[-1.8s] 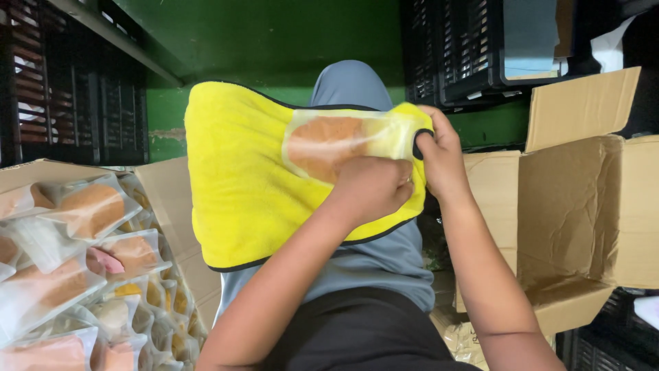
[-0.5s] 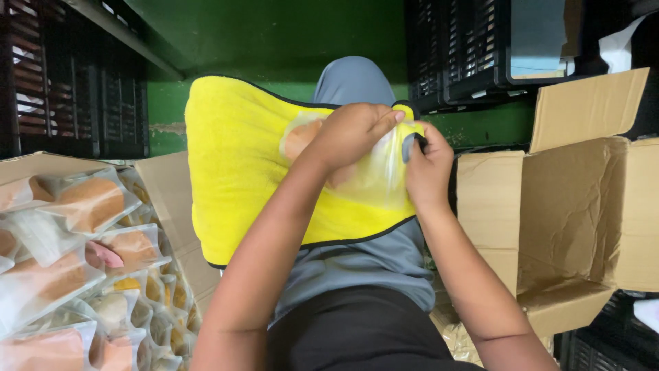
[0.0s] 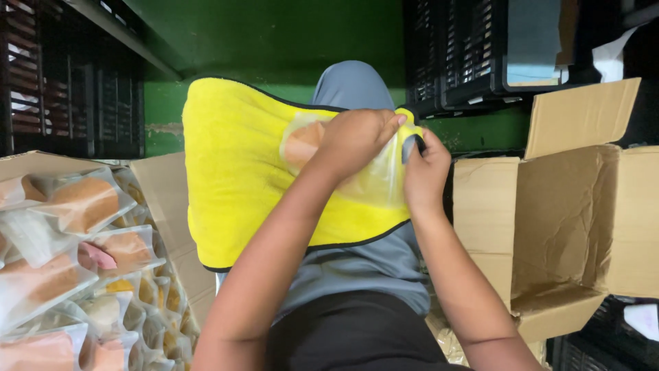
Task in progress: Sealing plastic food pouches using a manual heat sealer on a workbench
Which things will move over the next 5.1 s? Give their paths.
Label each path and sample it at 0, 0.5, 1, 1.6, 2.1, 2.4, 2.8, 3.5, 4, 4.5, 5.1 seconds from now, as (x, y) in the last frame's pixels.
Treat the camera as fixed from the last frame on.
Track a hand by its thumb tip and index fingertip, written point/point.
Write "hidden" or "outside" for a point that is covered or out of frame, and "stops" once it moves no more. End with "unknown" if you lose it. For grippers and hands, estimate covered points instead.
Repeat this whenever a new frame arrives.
clear pouch of orange powder: (345, 157) (344, 156) (346, 136) (338, 139) (339, 152) (337, 158) (338, 158) (344, 133) (346, 139) (345, 155) (342, 158)
left hand: (403, 118)/(389, 138) (401, 109)/(386, 127) (396, 96)/(377, 104) (390, 146)/(391, 138) (396, 125)/(378, 133) (392, 126)/(382, 139) (380, 123)/(374, 137) (399, 170)/(385, 176) (405, 182)/(396, 180) (398, 132)/(387, 125) (381, 126)/(374, 130)
right hand: (409, 142)/(404, 131) (401, 142)/(401, 127) (382, 177)/(362, 163) (405, 140)/(399, 111) (411, 141)/(401, 136) (400, 160)/(397, 111) (407, 156)/(397, 115) (412, 154)/(404, 139) (418, 135)/(415, 111) (404, 138)/(400, 120) (398, 143)/(392, 119)

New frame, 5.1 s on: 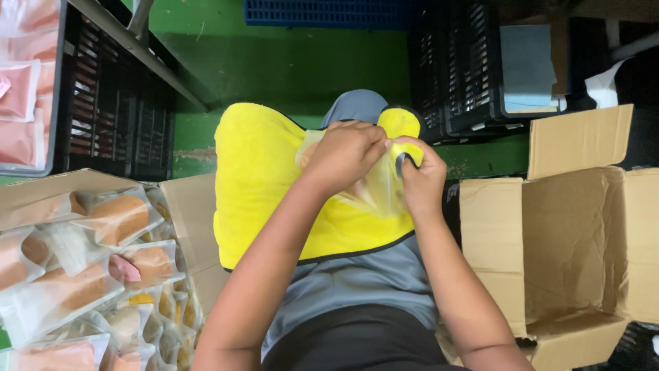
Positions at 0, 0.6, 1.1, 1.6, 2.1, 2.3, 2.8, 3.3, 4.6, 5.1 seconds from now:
clear pouch of orange powder: (352, 173) (349, 172) (346, 160) (361, 171) (352, 168) (366, 154) outside outside outside outside
yellow cloth with black trim: (299, 191) (298, 188) (299, 190) (307, 205) stops
left hand: (388, 144)/(381, 148) (389, 144)/(386, 146) (370, 126)/(372, 131) (374, 161)/(374, 159) (363, 190)/(345, 110) (367, 193)/(359, 115) (402, 91)/(385, 45) outside outside outside
right hand: (404, 161)/(398, 139) (402, 168)/(403, 133) (394, 193)/(393, 159) (454, 177)/(456, 142) (390, 159)/(380, 156) (409, 127)/(404, 127) outside outside outside outside

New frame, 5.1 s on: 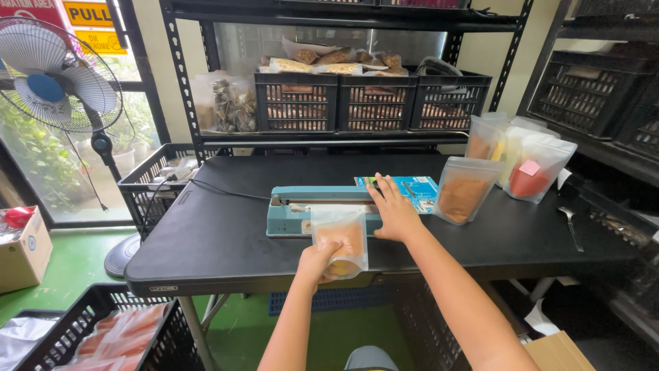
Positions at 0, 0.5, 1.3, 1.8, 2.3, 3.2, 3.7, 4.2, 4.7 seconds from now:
clear pouch of orange powder: (340, 239) (339, 240) (337, 241) (338, 242) (338, 242) (340, 236) (379, 225) (450, 208) (473, 194)
left hand: (342, 242)/(327, 249) (339, 244)/(327, 253) (336, 244)/(326, 254) (339, 244)/(327, 254) (339, 245)/(328, 255) (342, 238)/(332, 249) (383, 251)/(373, 246) (446, 233)/(427, 220) (471, 245)/(469, 232)
right hand: (376, 234)/(368, 188) (376, 236)/(369, 188) (375, 239)/(370, 189) (368, 244)/(370, 191) (368, 242)/(370, 190) (374, 230)/(370, 182) (404, 175)/(402, 162) (469, 181)/(466, 179) (496, 175)/(492, 174)

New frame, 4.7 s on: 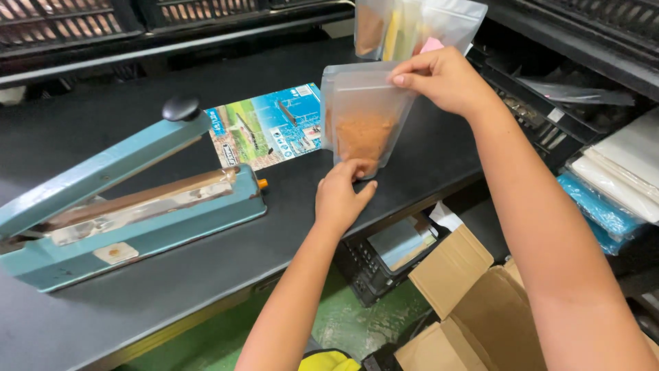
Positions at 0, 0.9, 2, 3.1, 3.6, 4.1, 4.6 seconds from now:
clear pouch of orange powder: (367, 122) (364, 101) hidden hidden hidden hidden hidden
left hand: (373, 185)/(369, 167) (353, 192)/(351, 176) outside outside outside outside outside
right hand: (394, 80)/(389, 79) (349, 143)/(337, 115) outside outside outside outside outside

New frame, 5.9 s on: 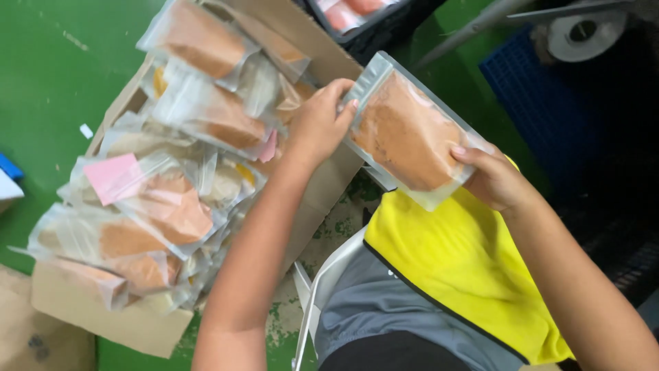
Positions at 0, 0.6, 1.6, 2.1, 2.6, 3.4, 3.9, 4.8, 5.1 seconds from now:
yellow cloth with black trim: (458, 263) (458, 263) (433, 237) (433, 235) (433, 233) (422, 229) (435, 237) (450, 242) (452, 241)
clear pouch of orange powder: (410, 134) (557, 223) (591, 300) (570, 295) (554, 286) (543, 288) (546, 289) (556, 301) (558, 300)
left hand: (355, 104)/(354, 85) (534, 163)/(528, 178) (587, 318)/(573, 326) (560, 353)/(548, 341) (543, 341)/(537, 333) (545, 351)/(538, 345) (564, 344)/(545, 337) (596, 320)/(581, 313) (599, 320)/(585, 314)
right hand: (453, 146)/(442, 141) (580, 256)/(553, 236) (543, 321)/(562, 318) (553, 343)/(543, 332) (528, 319)/(528, 306) (531, 312)/(518, 314) (554, 313)/(549, 308) (557, 311)/(560, 305) (567, 308)/(559, 301)

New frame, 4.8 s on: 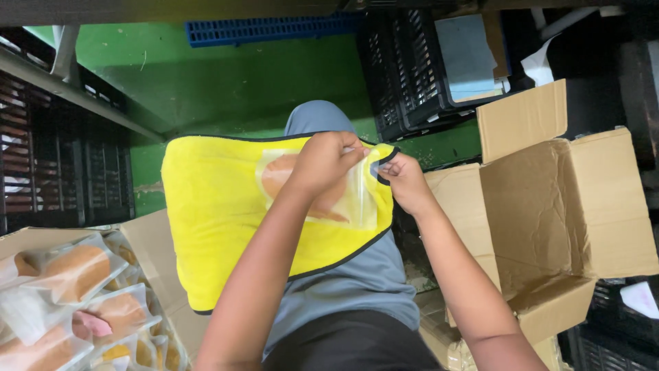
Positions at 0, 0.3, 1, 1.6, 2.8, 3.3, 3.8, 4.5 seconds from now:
clear pouch of orange powder: (317, 188) (314, 188) (309, 188) (309, 188) (304, 181) (308, 182) (311, 190) (307, 190)
left hand: (365, 154)/(361, 157) (364, 153)/(360, 156) (351, 149)/(347, 155) (350, 146)/(348, 155) (348, 139)/(342, 148) (345, 138)/(341, 146) (350, 148)/(344, 155) (343, 142)/(338, 153)
right hand: (366, 164)/(365, 158) (367, 156)/(361, 156) (365, 157)/(357, 146) (361, 154)/(356, 152) (340, 208)/(324, 197) (360, 194)/(352, 199) (338, 169)/(355, 175) (348, 165)/(349, 158)

